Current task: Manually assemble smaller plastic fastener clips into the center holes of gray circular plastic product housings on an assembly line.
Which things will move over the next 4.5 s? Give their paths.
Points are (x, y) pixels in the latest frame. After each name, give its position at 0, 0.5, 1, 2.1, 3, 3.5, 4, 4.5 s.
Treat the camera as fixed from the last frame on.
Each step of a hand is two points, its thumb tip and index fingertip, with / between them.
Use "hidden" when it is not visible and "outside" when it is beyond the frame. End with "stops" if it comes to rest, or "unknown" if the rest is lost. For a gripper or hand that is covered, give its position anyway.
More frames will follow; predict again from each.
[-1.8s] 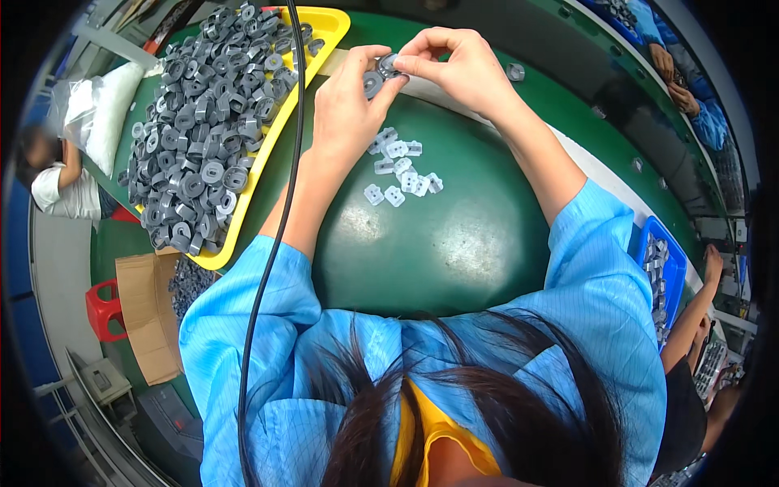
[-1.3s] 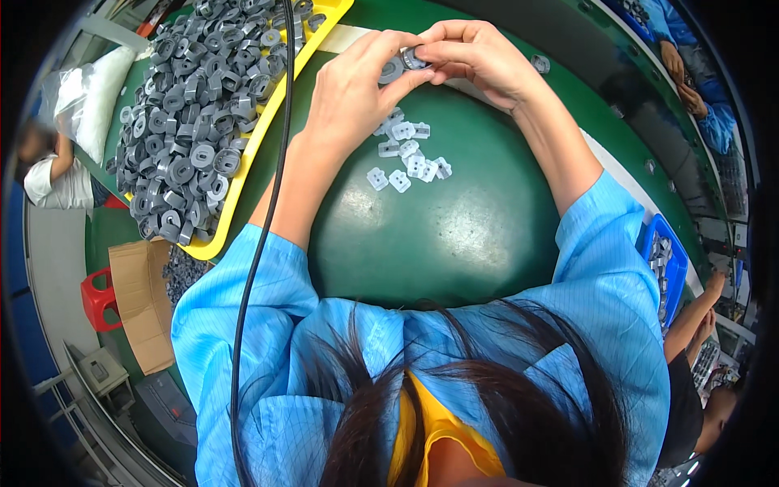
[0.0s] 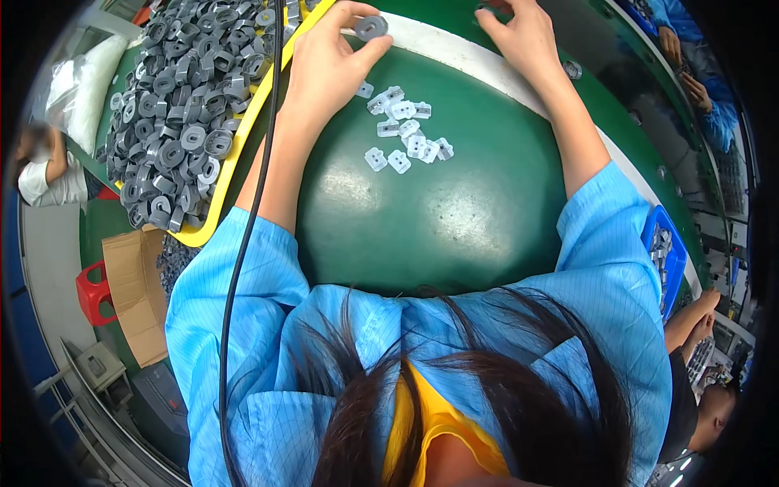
gray round housing: (484, 13) (568, 57) (568, 57) (568, 57) (568, 57) (568, 57) (568, 57) hidden
gray round housing: (370, 27) (383, 27) (391, 25) (418, 38) (440, 40) outside (517, 9) hidden
left hand: (392, 38)/(379, 13) (389, 45)/(371, 17) (399, 45)/(379, 19) (421, 53)/(407, 26) (449, 66)/(439, 29) (385, 35)/(369, 22) (376, 82)/(386, 59) (391, 104)/(385, 49)
right hand: (481, 17)/(487, 9) (440, 64)/(433, 50) (415, 36)/(413, 37) (414, 28)/(408, 34) (448, 42)/(442, 33) (482, 6)/outside (434, 105)/(425, 63) outside

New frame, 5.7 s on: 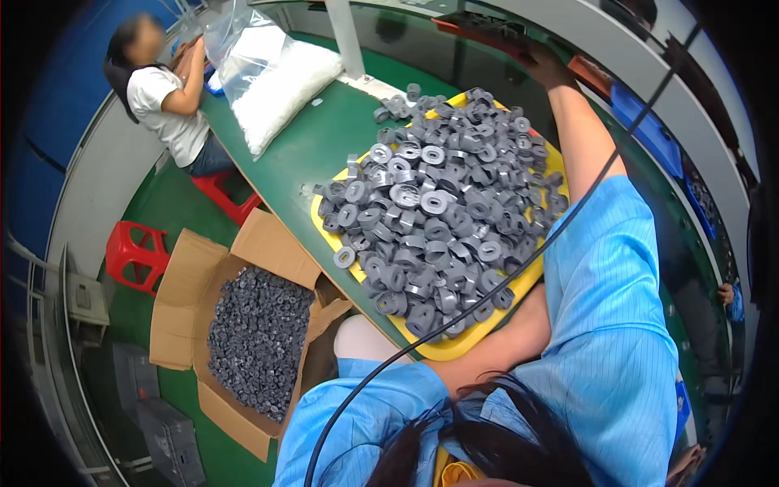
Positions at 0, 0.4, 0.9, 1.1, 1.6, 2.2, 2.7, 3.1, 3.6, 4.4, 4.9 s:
orange plastic tray: (484, 33) (621, 204) (659, 310) (648, 321) (696, 314) hidden hidden hidden hidden hidden hidden
pile of white plastic clips: hidden (613, 177) (624, 286) (610, 306) (601, 308) stops
handful of gray housings: hidden hidden hidden hidden hidden hidden hidden hidden (414, 117) (432, 90) (551, 182)
left hand: (586, 303)/(583, 276) (561, 308)/(566, 297) (594, 242)/(573, 210) (590, 250)/(573, 221) (580, 243)/(576, 223) (575, 263)/(576, 240) (601, 350)/(613, 342) (374, 80)/(367, 67) (403, 127)/(423, 108) (445, 96)/(443, 88) (567, 194)/(560, 177)
right hand: (514, 35)/(509, 37) (655, 199)/(648, 190) (679, 296)/(680, 275) (664, 316)/(665, 299) (732, 320)/(738, 297) unknown

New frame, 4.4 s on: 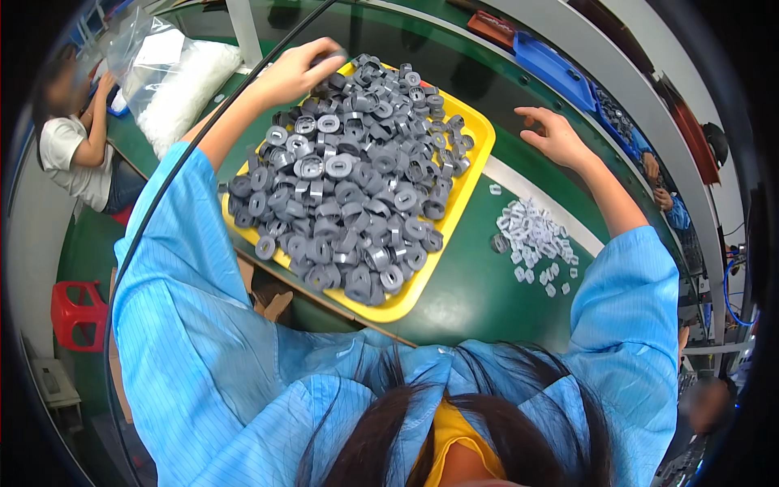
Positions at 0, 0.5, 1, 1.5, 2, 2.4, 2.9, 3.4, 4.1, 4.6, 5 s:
handful of gray housings: (326, 61) (458, 125) (502, 159) (488, 185) (514, 175) (516, 182) (518, 186) (523, 197) (507, 184) (525, 198) (537, 245)
gray round housing: hidden hidden hidden (494, 150) (526, 163) (532, 173) (538, 174) hidden hidden hidden hidden
gray round housing: hidden hidden hidden hidden hidden hidden hidden hidden (532, 164) (543, 242) hidden
left hand: (340, 64)/(337, 58) (477, 132)/(467, 119) (516, 168)/(499, 145) (489, 149)/(500, 153) (533, 183)/(520, 168) (535, 188)/(524, 179) (534, 167)/(527, 173) (538, 160)/(542, 164) (521, 156)/(524, 150) (540, 174)/(540, 173) (531, 258)/(547, 235)
right hand: (524, 136)/(516, 110) (577, 191)/(572, 172) (541, 217)/(533, 205) (483, 179)/(476, 172) (537, 168)/(530, 165) (539, 175)/(532, 171) (542, 179)/(536, 170) (551, 188)/(554, 175) (543, 205)/(533, 196) (548, 180)/(542, 179) (541, 167)/(534, 167)

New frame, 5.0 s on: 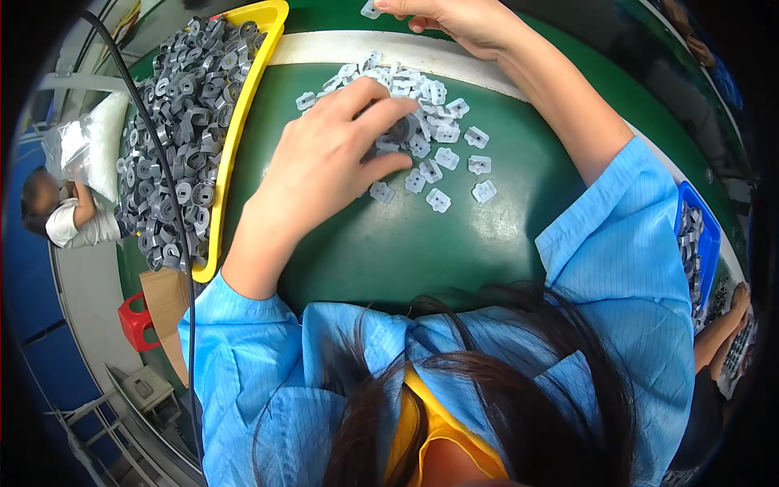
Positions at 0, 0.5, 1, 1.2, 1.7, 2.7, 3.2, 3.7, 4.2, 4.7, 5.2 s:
handful of gray housings: (392, 128) (325, 79) (326, 78) (327, 85) (326, 58) (317, 39) (296, 67) (310, 65) outside (351, 50) (366, 53)
gray round housing: hidden (348, 27) (340, 29) (346, 38) (363, 38) outside hidden hidden hidden hidden hidden
white plastic clip: (371, 10) (349, 18) (341, 27) hidden hidden hidden hidden hidden hidden hidden hidden
gray round housing: hidden hidden hidden hidden hidden (313, 2) (313, 2) (313, 2) outside (365, 35) (389, 44)
white plastic clip: hidden hidden hidden hidden hidden hidden hidden (428, 51) outside (370, 33) (391, 43)
left hand: (394, 151)/(405, 105) (325, 26)/(359, 8) (317, 21)/(357, 18) (328, 28)/(359, 33) (374, 58)/(360, 22) (350, 41)/(337, 15) (319, 61)/(313, 56) (341, 56)/(327, 42) (365, 5)/outside (380, 47)/(360, 25) (389, 60)/(385, 26)
right hand: (371, 5)/(370, 11) (351, 16)/(352, 18) (347, 32)/(353, 32) (351, 21)/(356, 16) (365, 43)/(371, 38) outside (447, 57)/(446, 45) (431, 49)/(441, 47) outside/(402, 1) (374, 33)/(379, 32) (395, 44)/(390, 40)

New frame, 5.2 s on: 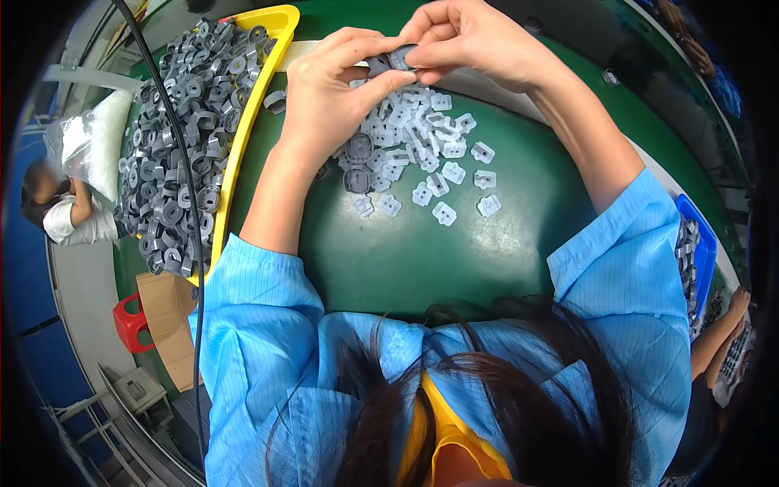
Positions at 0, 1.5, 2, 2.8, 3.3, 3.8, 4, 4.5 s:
gray round housing: hidden (394, 53) (401, 58) (424, 61) (464, 15) (481, 24) stops
gray round housing: hidden hidden hidden hidden (347, 69) (348, 69) (348, 66) (369, 38)
left hand: (401, 73)/(399, 38) (409, 68)/(390, 29) (411, 74)/(397, 39) (430, 73)/(423, 29) (320, 64)/(322, 51) (341, 66)/(332, 40) (345, 83)/(340, 51) (367, 60)/(357, 34)
right hand: (408, 57)/(403, 53) (400, 47)/(408, 48) (399, 58)/(406, 49) (431, 52)/(423, 36) (467, 11)/outside (390, 63)/(398, 62) (384, 54)/(386, 56) (371, 32)/(374, 35)

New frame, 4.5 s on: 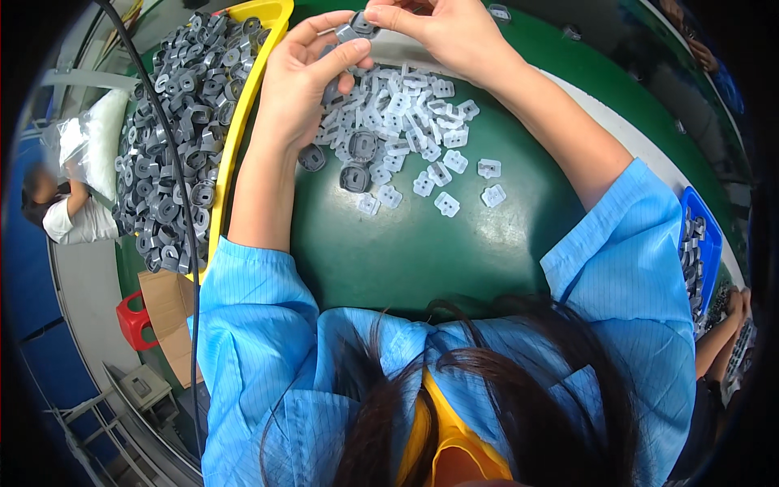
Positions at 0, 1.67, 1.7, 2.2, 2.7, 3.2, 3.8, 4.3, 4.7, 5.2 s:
gray round housing: hidden (335, 31) (337, 30) (370, 37) (368, 31) (391, 39) (386, 29) (421, 12) hidden hidden
white plastic clip: hidden hidden hidden (406, 55) (370, 29) (390, 38) (386, 28) hidden hidden hidden
gray round housing: hidden (308, 79) (308, 79) (333, 58) (341, 51) (346, 58) (334, 57) (327, 49) (328, 40) (362, 31)
left hand: (361, 47)/(351, 21) (320, 36)/(319, 19) (323, 37)/(322, 20) (381, 52)/(356, 26) (385, 46)/(354, 29) (394, 61)/(383, 28) (384, 51)/(375, 13) (351, 52)/(336, 11) (349, 52)/(338, 19) (373, 47)/(355, 14)
right hand: (365, 18)/(368, 22) outside (443, 2)/outside (417, 47)/(407, 43) (371, 33)/(376, 36) (399, 42)/(396, 33) (394, 34)/(382, 21) (414, 4)/outside (448, 34)/(445, 23) (412, 42)/(407, 44)

